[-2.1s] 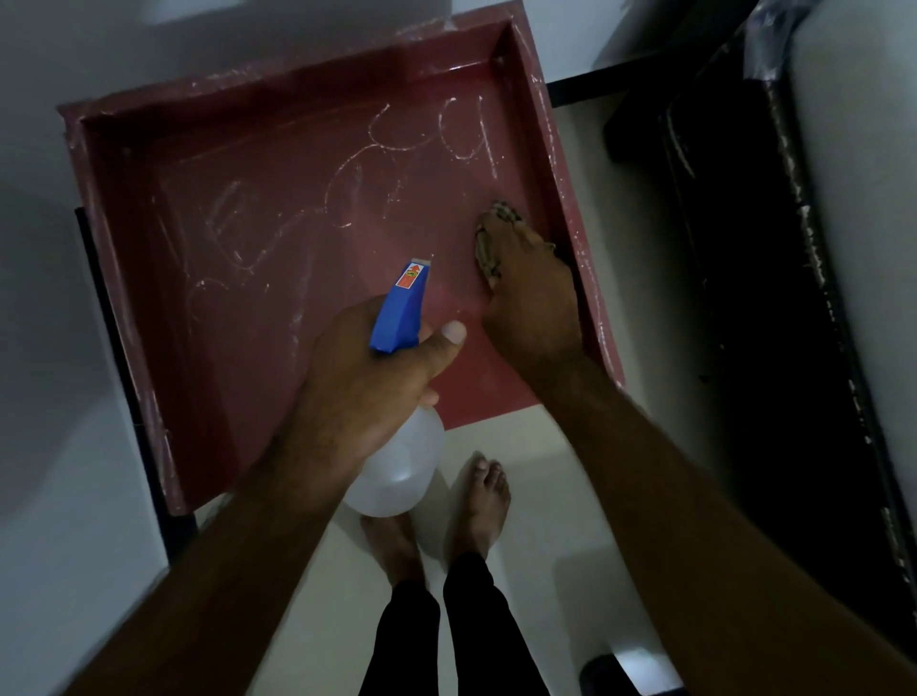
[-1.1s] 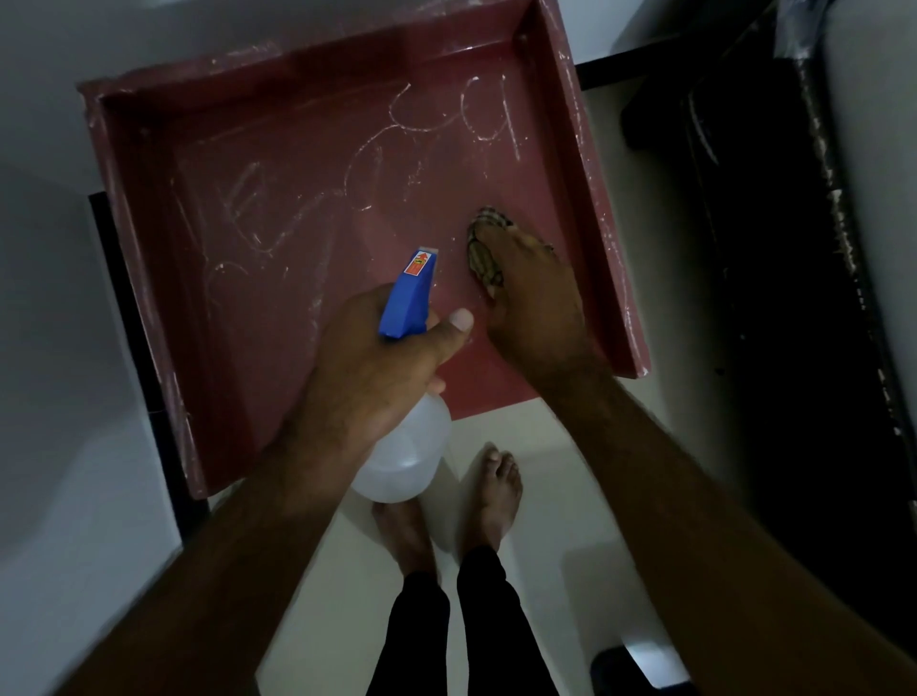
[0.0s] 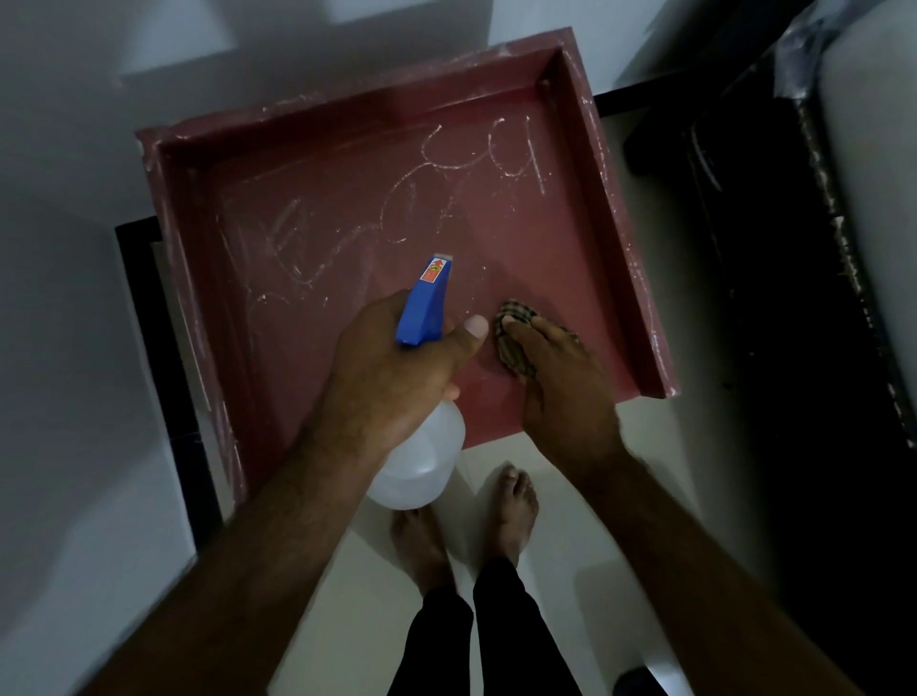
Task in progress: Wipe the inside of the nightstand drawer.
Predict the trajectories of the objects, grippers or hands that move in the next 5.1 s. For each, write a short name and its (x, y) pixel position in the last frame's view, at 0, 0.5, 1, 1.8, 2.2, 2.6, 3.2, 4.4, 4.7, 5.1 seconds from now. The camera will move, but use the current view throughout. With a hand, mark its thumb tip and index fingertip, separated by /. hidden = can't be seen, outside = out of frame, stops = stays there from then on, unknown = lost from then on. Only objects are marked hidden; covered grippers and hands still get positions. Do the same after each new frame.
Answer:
spray bottle with blue trigger head: (420, 337) (426, 330) (436, 301) (443, 274) (442, 264) (440, 246) (441, 233) (427, 221) stops
checkered cleaning cloth: (517, 334) (524, 247) (533, 229) (557, 218) (554, 211) (552, 202) (541, 214) (540, 139) (539, 160) (528, 86)
left hand: (482, 315)/(445, 341) (488, 311)/(444, 341) (496, 279)/(458, 307) (500, 253)/(460, 289) (500, 242)/(458, 279) (497, 221)/(463, 260) (503, 210)/(470, 238) (486, 193)/(455, 223) (481, 191)/(451, 226) (488, 191)/(457, 219)
right hand: (525, 367)/(511, 315) (532, 294)/(526, 223) (517, 284)/(522, 213) (534, 264)/(554, 198) (540, 247)/(557, 193) (541, 247)/(561, 189) (544, 267)/(542, 193) (526, 199)/(544, 137) (538, 211)/(548, 156) (501, 140)/(519, 68)

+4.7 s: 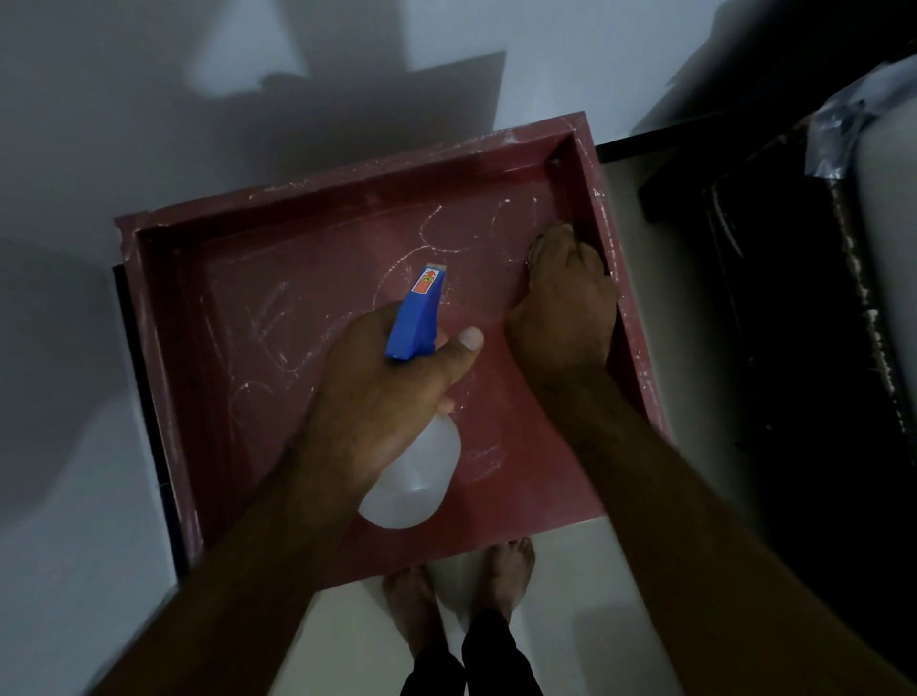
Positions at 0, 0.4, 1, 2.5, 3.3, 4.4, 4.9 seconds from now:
spray bottle with blue trigger head: (411, 352) (416, 351) (415, 361) (400, 450) (387, 491) (386, 588) (406, 638)
checkered cleaning cloth: (545, 248) (536, 171) (483, 236) (507, 348) (542, 382) (530, 480) (576, 453)
left hand: (474, 324)/(441, 352) (482, 325)/(448, 349) (481, 335)/(444, 361) (468, 427)/(432, 445) (458, 473)/(421, 485) (449, 570)/(412, 585) (459, 619)/(427, 634)
right hand: (542, 302)/(554, 244) (504, 224)/(527, 151) (506, 278)/(490, 203) (527, 393)/(520, 316) (539, 432)/(540, 370) (552, 506)/(534, 461) (586, 498)/(590, 437)

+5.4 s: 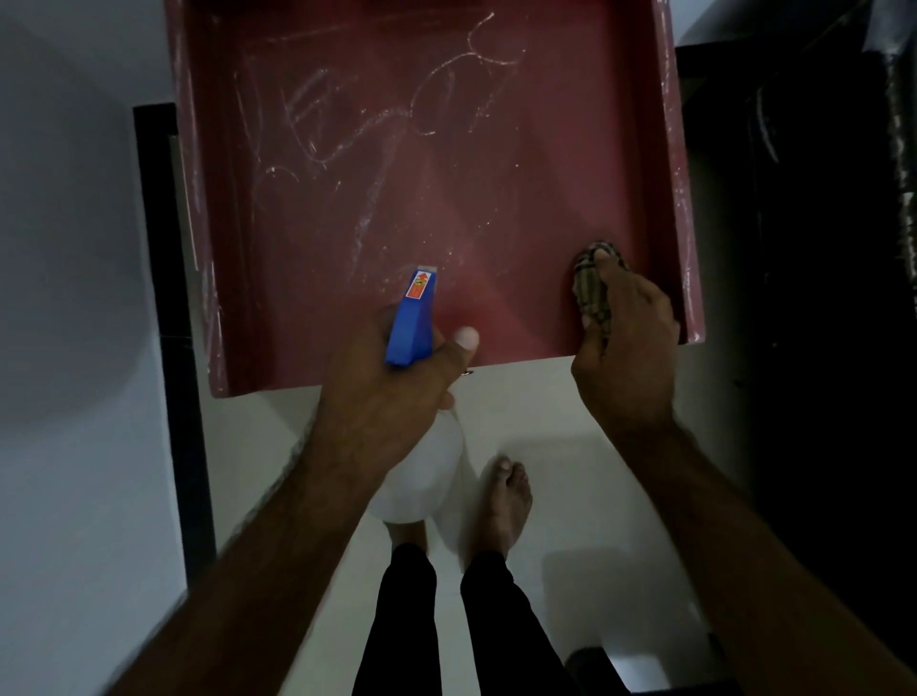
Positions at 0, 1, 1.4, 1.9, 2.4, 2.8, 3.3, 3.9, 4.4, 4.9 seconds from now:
spray bottle with blue trigger head: (410, 359) (378, 375) (374, 360) (378, 333) (369, 325) (370, 316) (363, 297) (369, 283) (387, 257) (381, 235)
checkered cleaning cloth: (595, 281) (489, 295) (499, 273) (471, 283) (482, 266) (483, 251) (517, 216) (511, 213) (465, 216) (476, 213)
left hand: (467, 326)/(436, 354) (436, 337)/(412, 361) (431, 320)/(410, 351) (439, 300)/(414, 328) (432, 293)/(408, 325) (436, 289)/(410, 317) (431, 270)/(403, 297) (437, 258)/(411, 279) (452, 233)/(424, 256) (447, 208)/(417, 237)
right hand: (596, 329)/(608, 263) (517, 332)/(483, 281) (520, 317)/(494, 256) (500, 322)/(469, 269) (506, 298)/(478, 243) (511, 282)/(486, 225) (515, 259)/(502, 198) (525, 251)/(511, 187) (487, 257)/(461, 196) (505, 240)/(480, 186)

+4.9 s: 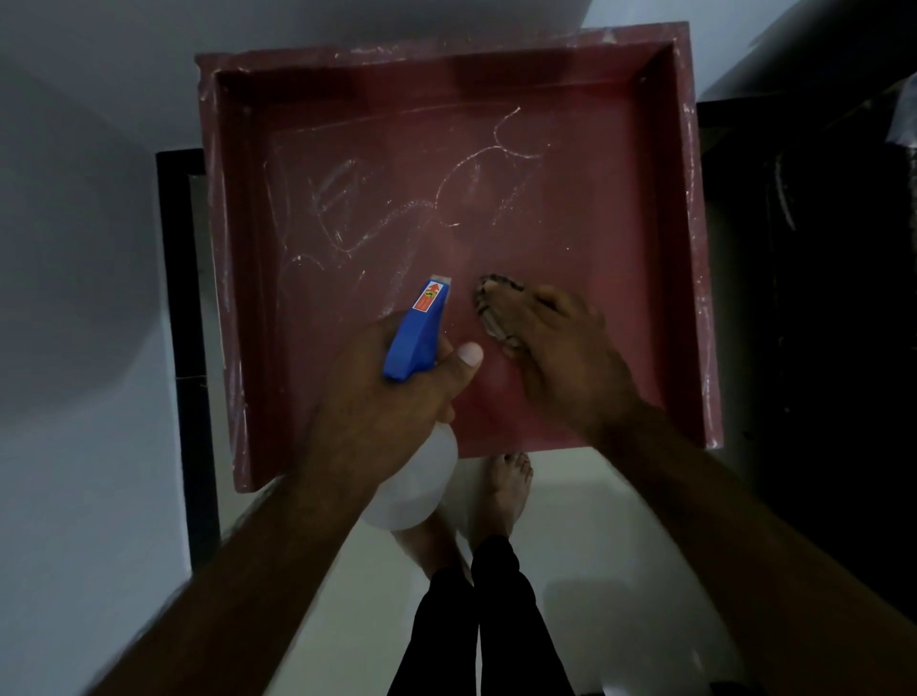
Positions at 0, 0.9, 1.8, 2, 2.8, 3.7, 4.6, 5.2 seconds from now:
spray bottle with blue trigger head: (410, 370) (397, 331) (391, 335) (399, 330) (415, 320) (407, 303) (405, 278) (401, 264)
checkered cleaning cloth: (497, 309) (572, 262) (490, 262) (549, 236) (567, 220) (544, 196) (556, 159) (498, 172)
left hand: (476, 347)/(444, 368) (464, 302)/(438, 326) (457, 306)/(433, 337) (460, 304)/(437, 337) (472, 291)/(441, 326) (466, 275)/(434, 302) (464, 250)/(435, 277) (463, 235)/(432, 266)
right hand: (525, 336)/(502, 282) (578, 293)/(590, 233) (513, 303)/(495, 241) (551, 276)/(546, 216) (571, 263)/(576, 194) (555, 228)/(550, 176) (559, 197)/(557, 137) (501, 202)/(510, 147)

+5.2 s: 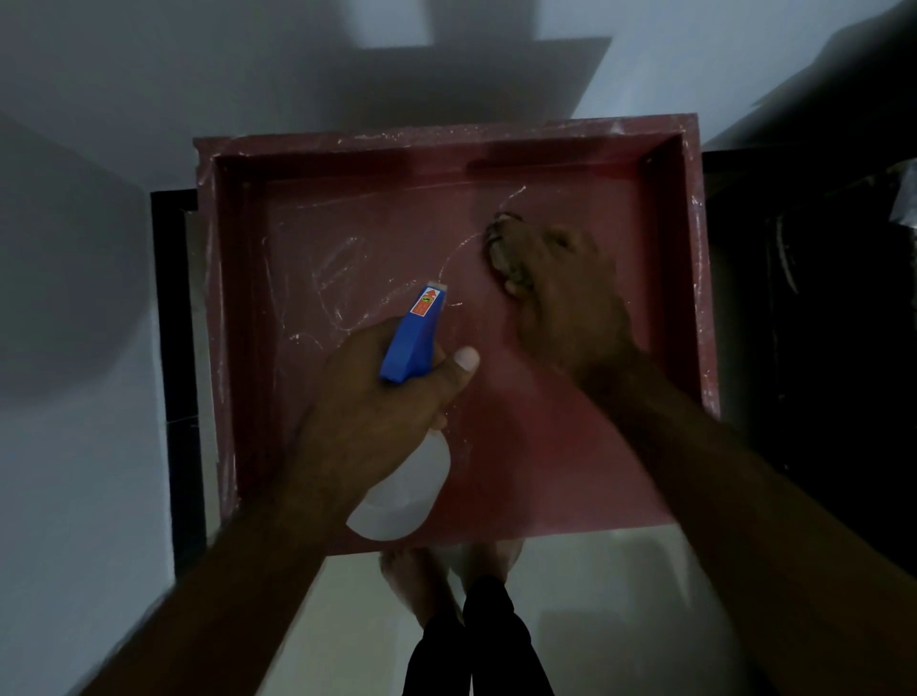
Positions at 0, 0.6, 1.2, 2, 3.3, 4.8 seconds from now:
spray bottle with blue trigger head: (405, 375) (407, 368) (393, 358) (389, 384) (387, 463) (364, 512)
checkered cleaning cloth: (503, 248) (564, 210) (495, 201) (498, 239) (515, 293) (477, 405)
left hand: (470, 351)/(437, 371) (472, 341)/(437, 362) (458, 331)/(423, 363) (452, 357)/(418, 386) (444, 440)/(406, 460) (425, 493)/(394, 509)
right hand: (506, 280)/(515, 223) (568, 253)/(568, 184) (505, 244)/(492, 178) (505, 283)/(495, 219) (529, 333)/(526, 265) (510, 437)/(493, 374)

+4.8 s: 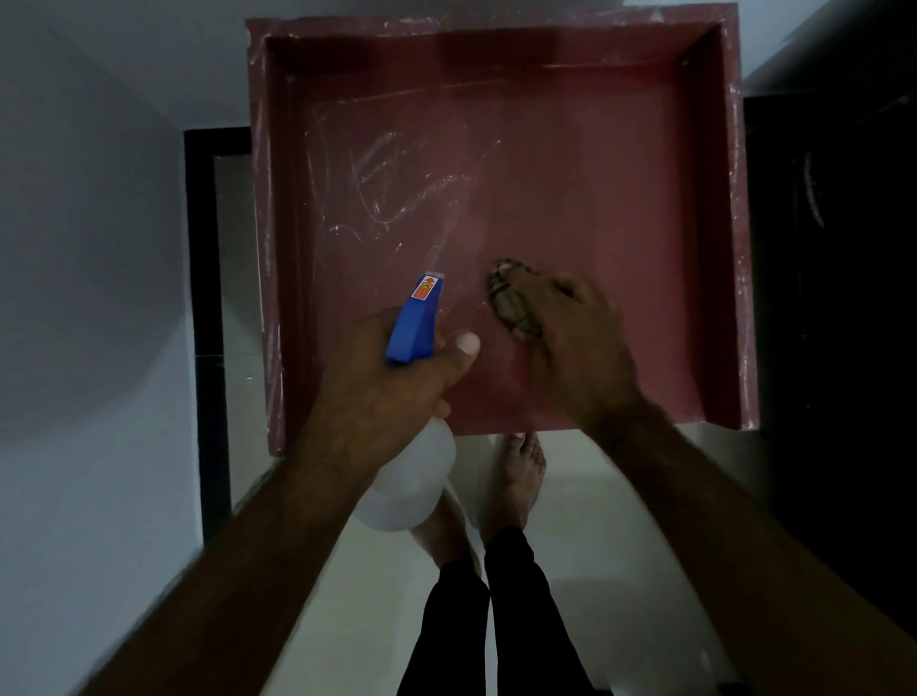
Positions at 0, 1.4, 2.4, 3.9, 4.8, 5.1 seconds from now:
spray bottle with blue trigger head: (410, 354) (411, 394) (380, 456) (333, 407) (337, 375) (328, 371)
checkered cleaning cloth: (510, 297) (541, 347) (550, 350) (467, 338) (516, 330) (473, 316)
left hand: (470, 333)/(437, 359) (466, 376)/(440, 400) (431, 440)/(401, 456) (387, 383)/(365, 406) (392, 350)/(370, 372) (389, 346)/(366, 369)
right hand: (542, 330)/(527, 264) (558, 390)/(549, 324) (563, 387)/(561, 322) (483, 381)/(464, 322) (516, 369)/(512, 308) (495, 364)/(476, 300)

